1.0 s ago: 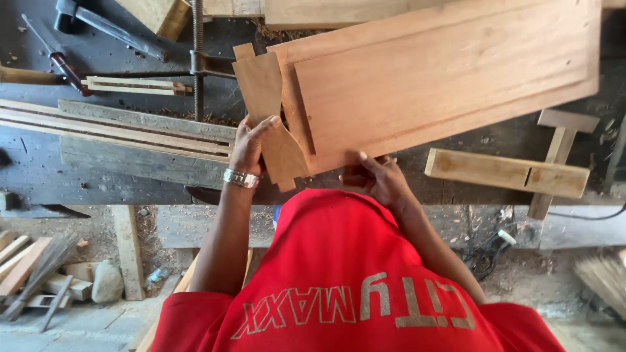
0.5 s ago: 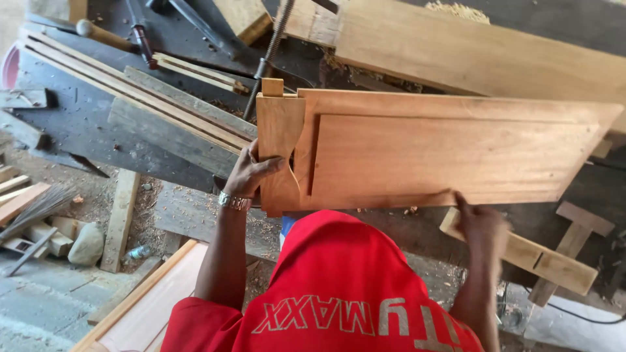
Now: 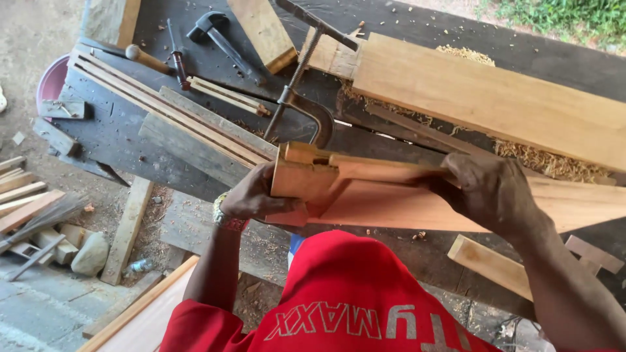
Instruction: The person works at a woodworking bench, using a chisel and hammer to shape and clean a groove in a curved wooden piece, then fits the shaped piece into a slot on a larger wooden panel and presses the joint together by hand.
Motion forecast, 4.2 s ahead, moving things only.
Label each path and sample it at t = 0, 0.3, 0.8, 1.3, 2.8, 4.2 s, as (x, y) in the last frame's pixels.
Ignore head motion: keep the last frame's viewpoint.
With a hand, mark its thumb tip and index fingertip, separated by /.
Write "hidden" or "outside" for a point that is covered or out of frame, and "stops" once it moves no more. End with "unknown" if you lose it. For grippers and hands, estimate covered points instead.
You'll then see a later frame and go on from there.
large raised wooden panel: (440, 200) (431, 198) (431, 195) (437, 190) (446, 148) (431, 158)
curved wooden rail with tenons: (305, 182) (309, 185) (319, 180) (328, 140) (341, 79) (315, 113)
left hand: (298, 208)/(306, 182) (309, 206)/(320, 175) (318, 205)/(324, 176) (307, 181)/(316, 156) (318, 55)/(331, 33) (305, 93)/(312, 107)
right hand: (428, 188)/(451, 162) (427, 188)/(458, 187) (428, 183)/(456, 182) (448, 148)/(466, 165) (437, 65)/(460, 89) (424, 189)/(414, 154)

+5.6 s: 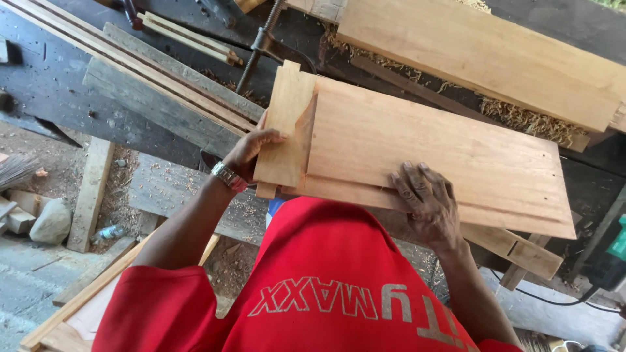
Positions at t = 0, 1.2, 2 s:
large raised wooden panel: (430, 156) (447, 129) (404, 55)
curved wooden rail with tenons: (285, 127) (324, 116) (111, 85)
left hand: (279, 139)/(283, 110) (317, 144)/(345, 116) (59, 80)/(74, 64)
right hand: (416, 202)/(394, 175) (386, 137)/(397, 129) outside

